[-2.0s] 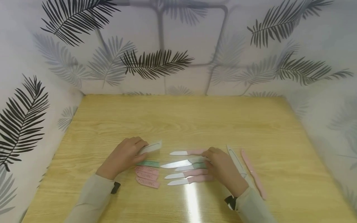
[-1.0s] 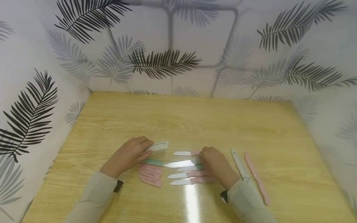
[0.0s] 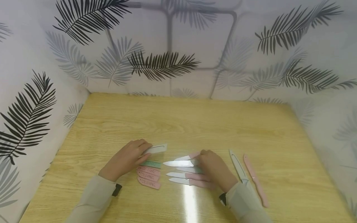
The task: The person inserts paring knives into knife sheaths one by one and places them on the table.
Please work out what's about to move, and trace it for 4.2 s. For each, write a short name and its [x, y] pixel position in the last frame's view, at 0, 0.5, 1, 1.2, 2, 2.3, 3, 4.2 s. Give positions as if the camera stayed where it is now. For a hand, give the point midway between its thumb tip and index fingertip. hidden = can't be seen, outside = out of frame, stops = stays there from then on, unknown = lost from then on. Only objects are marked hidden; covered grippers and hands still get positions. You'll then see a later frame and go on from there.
pale grey-green knife sheath: [155, 149] [154, 149] [156, 147] [156, 147] [155, 146] [156, 146] [159, 150] [166, 155]
pale grey-green knife: [193, 163] [193, 163] [196, 162] [198, 160] [199, 156] [199, 157] [197, 158] [194, 158]
left hand: [155, 148] [154, 146] [155, 145] [154, 145] [154, 144] [155, 144] [158, 146] [163, 150]

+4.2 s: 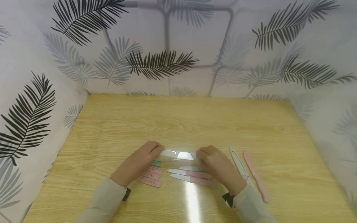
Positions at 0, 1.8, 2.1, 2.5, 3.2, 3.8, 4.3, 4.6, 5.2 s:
pale grey-green knife sheath: [166, 153] [175, 155] [175, 154] [193, 145] [259, 157] [261, 163] stops
pale grey-green knife: [194, 156] [191, 157] [191, 155] [211, 153] [271, 175] [269, 180] stops
left hand: [163, 148] [172, 150] [172, 149] [164, 146] [160, 148] [160, 150] [158, 151] [156, 150] [154, 154]
right hand: [201, 156] [196, 155] [198, 156] [217, 156] [268, 181] [269, 188] [266, 186] [266, 186] [258, 168]

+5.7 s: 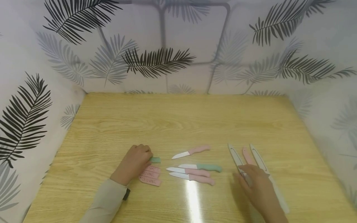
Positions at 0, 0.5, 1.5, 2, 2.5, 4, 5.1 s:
mint green knife sheath: [153, 160] [152, 159] [153, 152] [155, 154] [156, 155] stops
mint green paring knife: [200, 167] [200, 167] [200, 167] [200, 167] [199, 167] [199, 163] [193, 157]
right hand: [234, 167] [231, 170] [228, 166] [215, 159] [207, 161] [207, 160] [205, 155]

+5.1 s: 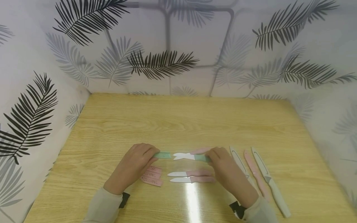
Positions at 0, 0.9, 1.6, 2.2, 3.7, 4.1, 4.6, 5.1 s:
mint green knife sheath: [161, 155] [163, 157] [168, 158] [173, 158] [183, 154] [238, 150] [273, 159] [271, 162]
mint green paring knife: [196, 157] [193, 158] [189, 159] [185, 159] [197, 157] [251, 160] [283, 172] [280, 175]
left hand: [161, 152] [162, 154] [167, 154] [172, 154] [167, 153] [157, 154] stops
right hand: [207, 156] [204, 158] [198, 157] [192, 161] [207, 156] [247, 160] [281, 177] [280, 180]

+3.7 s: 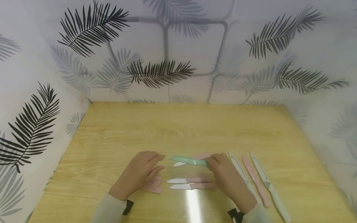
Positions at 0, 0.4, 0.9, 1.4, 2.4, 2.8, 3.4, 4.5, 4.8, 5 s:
mint green knife sheath: [182, 159] [236, 154] [271, 163] [269, 166] stops
mint green paring knife: [196, 162] [248, 164] [281, 176] [278, 179] [278, 180] stops
pink knife sheath: [154, 176] [154, 176] [154, 176] [154, 176] [154, 176] [154, 176] [152, 173] [154, 164] stops
left hand: [166, 159] [157, 160] [156, 159] [155, 160] [153, 166] [154, 168] [153, 167] [154, 160] stops
right hand: [206, 162] [246, 165] [281, 181] [279, 185] [277, 184] [279, 178] [260, 168] [218, 161] [205, 159] [200, 157]

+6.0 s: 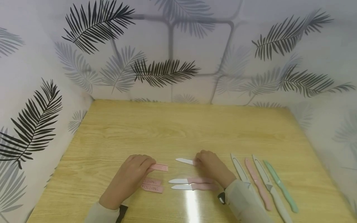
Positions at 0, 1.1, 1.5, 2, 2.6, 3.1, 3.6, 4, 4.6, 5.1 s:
pink knife sheath: [158, 167] [159, 166] [160, 166] [161, 164] [162, 165] [165, 165] [171, 165] [175, 166] stops
pink paring knife: [195, 163] [195, 163] [196, 166] [192, 168] [191, 169] [190, 169] [189, 168] stops
left hand: [158, 161] [159, 161] [159, 161] [160, 160] [162, 161] [165, 160] [171, 161] stops
right hand: [196, 159] [199, 161] [200, 165] [197, 167] [196, 167] [194, 166] stops

